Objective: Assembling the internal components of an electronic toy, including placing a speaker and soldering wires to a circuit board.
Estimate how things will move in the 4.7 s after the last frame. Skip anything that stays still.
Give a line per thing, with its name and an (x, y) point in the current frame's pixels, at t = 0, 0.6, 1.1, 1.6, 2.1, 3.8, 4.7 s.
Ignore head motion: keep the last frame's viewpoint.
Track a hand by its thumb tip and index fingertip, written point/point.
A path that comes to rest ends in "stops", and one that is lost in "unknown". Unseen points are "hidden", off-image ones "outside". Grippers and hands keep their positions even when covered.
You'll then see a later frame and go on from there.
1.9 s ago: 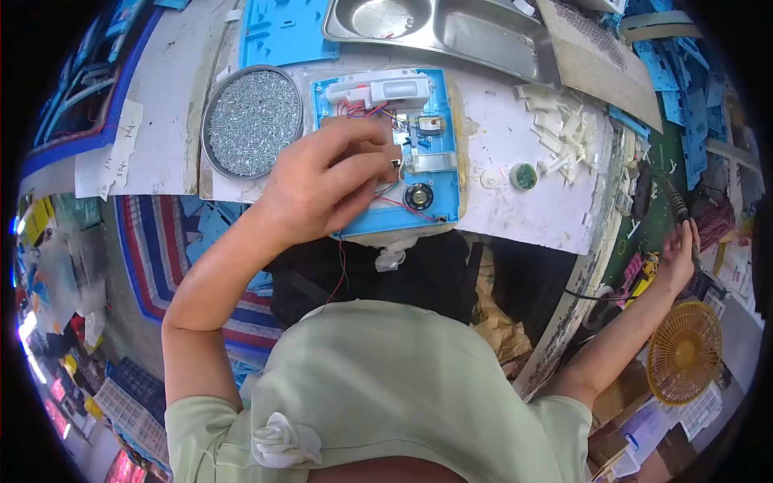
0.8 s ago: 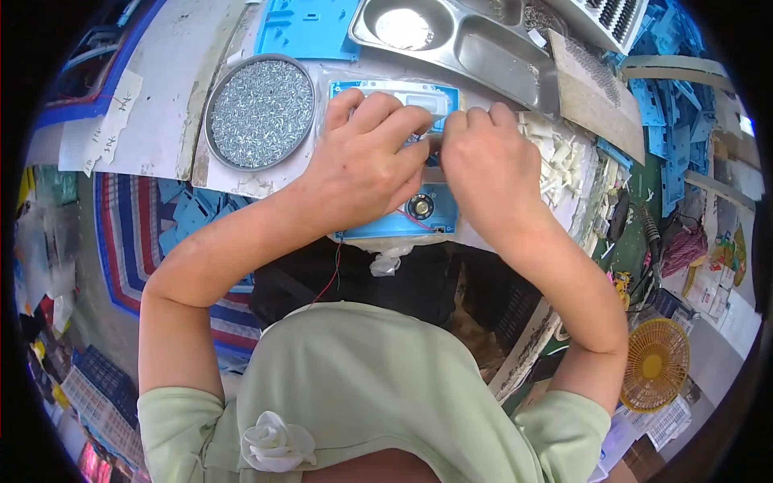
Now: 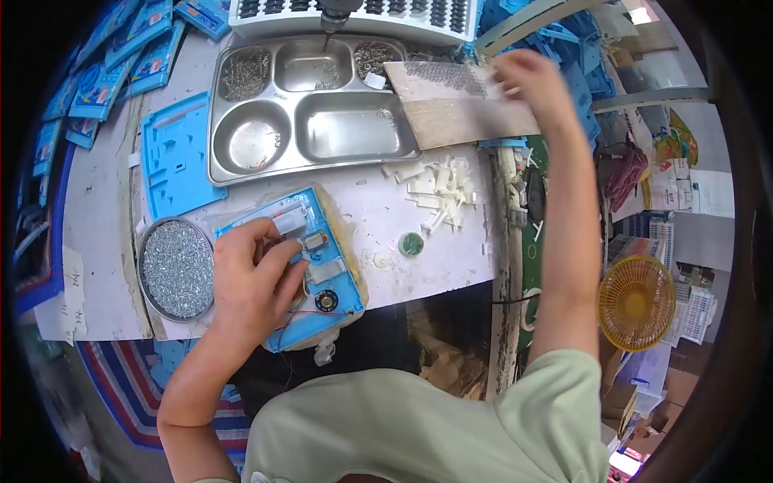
blue plastic back cover: hidden (569, 83) (532, 129) (268, 272) (281, 282) (281, 275) (274, 284)
left hand: (298, 266)/(297, 246) (295, 259)/(304, 240) (305, 299)/(313, 235) (262, 293)/(208, 238) (274, 304)/(235, 262) (277, 338)/(247, 267) (176, 266)/(171, 261)
right hand: (491, 80)/(491, 82) (583, 79)/(582, 87) (584, 187)/(601, 152) (357, 282)/(365, 219) (350, 285)/(338, 240) (346, 299)/(342, 233) (196, 221)/(196, 211)

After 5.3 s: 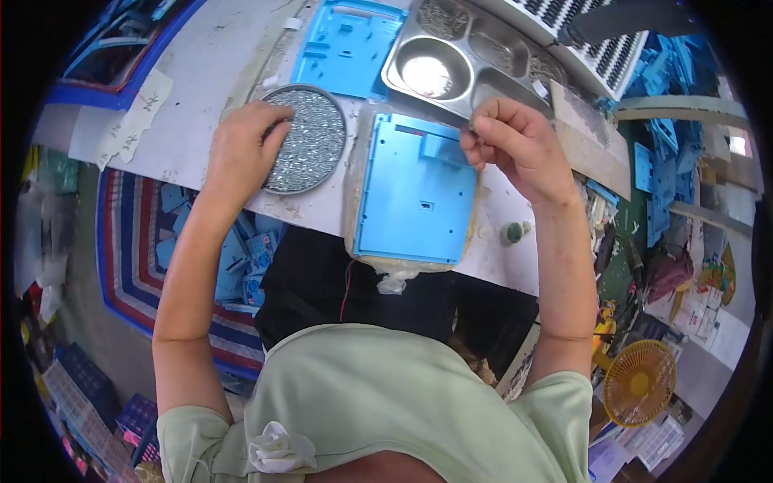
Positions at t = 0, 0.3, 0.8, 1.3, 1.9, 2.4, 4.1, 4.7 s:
grey electric screwdriver: (622, 21) (622, 21) (622, 21) (622, 21) (622, 21) (622, 21) hidden (378, 274)
left hand: (284, 124)/(287, 113) (274, 123)/(271, 115) (292, 150)/(292, 152) (379, 142)/(362, 137) (297, 144)/(286, 129) (275, 137)/(265, 138) (410, 226)/(415, 217) (404, 228)/(404, 210)
right hand: (479, 122)/(468, 128) (298, 117)/(299, 110) (484, 139)/(485, 140) (465, 138)/(474, 139) (338, 123)/(331, 108) (439, 145)/(441, 138) (671, 33)/outside (569, 261)/(532, 198)

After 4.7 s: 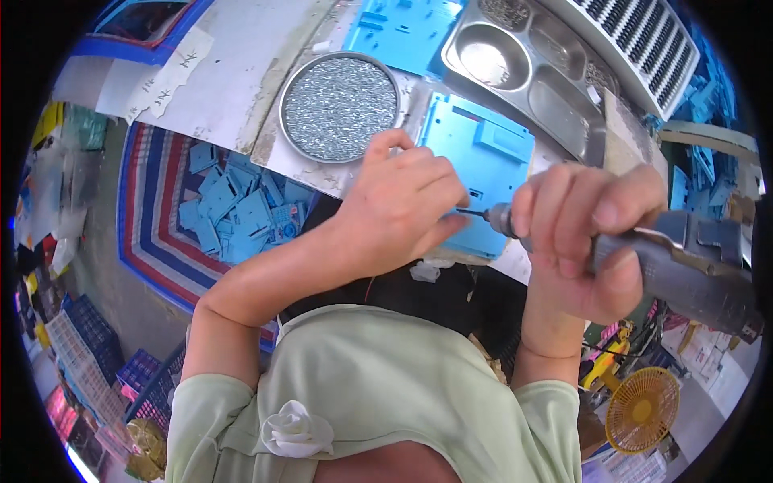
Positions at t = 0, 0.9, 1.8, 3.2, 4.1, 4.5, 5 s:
grey electric screwdriver: (646, 260) (625, 330) (661, 260) (669, 241) (634, 93) (585, 53) (575, 68)
left hand: (449, 214)/(453, 196) (383, 112)/(386, 102) (455, 219)/(459, 211) (447, 202)/(457, 196) (408, 167)/(394, 161) (436, 198)/(428, 194) (436, 196)/(433, 187)
right hand: (638, 276)/(609, 203) (573, 334)/(590, 293) (596, 247)/(609, 239) (697, 286)/(699, 224) (586, 49)/(564, 22) (468, 19)/(477, 28) (449, 49)/(465, 54)

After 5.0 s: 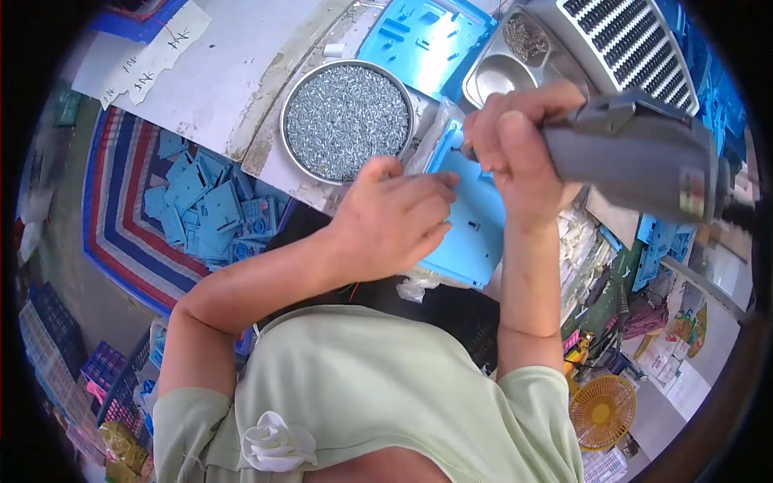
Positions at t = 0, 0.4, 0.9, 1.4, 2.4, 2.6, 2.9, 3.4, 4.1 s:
grey electric screwdriver: (604, 151) (624, 262) (593, 286) (595, 276) (575, 352) (639, 327) (635, 294) (619, 319) (666, 294)
left hand: (434, 227)/(436, 221) (420, 203)/(425, 197) (347, 141)/(347, 130) (380, 217)/(384, 212) (394, 208)/(427, 195) (454, 235)/(480, 221) (440, 236)/(473, 218) (459, 213)/(483, 185) (182, 229)/(170, 235)
right hand: (503, 113)/(510, 114) (623, 292)/(599, 231) (499, 293)/(500, 242) (476, 274)/(483, 231) (471, 351)/(489, 317) (627, 313)/(636, 291) (610, 255)/(612, 243) (592, 290)/(599, 276) (654, 277)/(650, 254)

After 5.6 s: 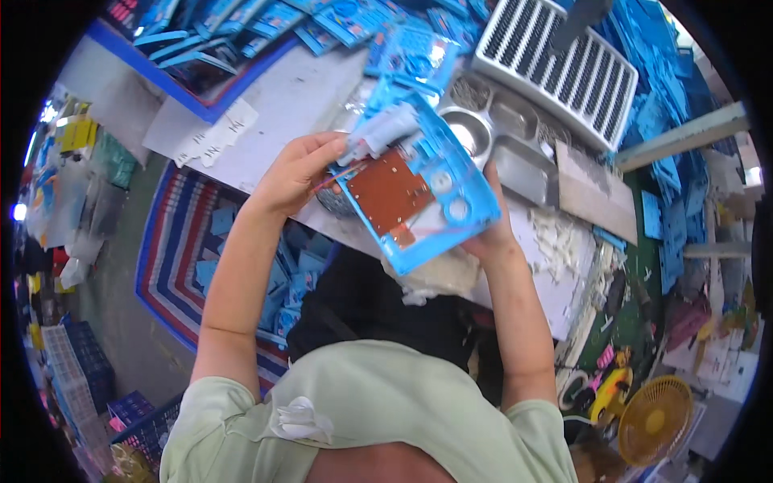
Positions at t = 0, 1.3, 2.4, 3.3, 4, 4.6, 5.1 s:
blue toy housing with circuit board: (413, 184) (446, 226) (466, 227) (467, 234) stops
small round black speaker: hidden hidden hidden (592, 120) (483, 263) (470, 269) (469, 274)
beige tape-wrapped support pad: (437, 266) (437, 266) (462, 235) (464, 242) stops
left hand: (342, 140)/(362, 144) (413, 280)/(420, 266) (398, 307)/(392, 303) (399, 287)/(409, 273) (401, 279)/(412, 265) (399, 281)/(412, 267) (394, 285)/(407, 271)
right hand: (482, 156)/(431, 158) (481, 233)/(484, 232) (415, 283)/(425, 263) (582, 116)/(581, 110) (492, 273)/(493, 264) (472, 281)/(476, 271) (562, 271)/(565, 257)

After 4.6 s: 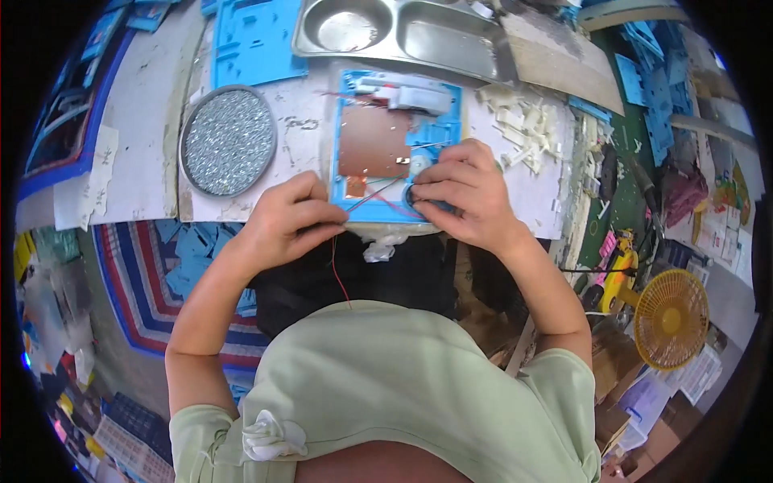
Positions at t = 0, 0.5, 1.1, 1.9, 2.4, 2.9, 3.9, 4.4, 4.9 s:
white plastic lever piece: hidden (546, 152) (533, 155) (439, 208) (520, 204) (511, 193) (415, 168) (426, 172) hidden
left hand: (334, 234)/(341, 215) (328, 245)/(335, 224) outside (369, 179)/(375, 178) (431, 161)/(424, 150) (438, 152)/(426, 147) (395, 155)/(391, 147) (386, 148)/(387, 142) (489, 184)/(474, 177)
right hand: (425, 204)/(425, 194) (541, 160)/(542, 143) (520, 163)/(525, 149) (438, 228)/(447, 198) (526, 225)/(514, 188) (508, 211)/(514, 178) (432, 183)/(426, 158) (595, 154)/(602, 147) (495, 204)/(512, 165)

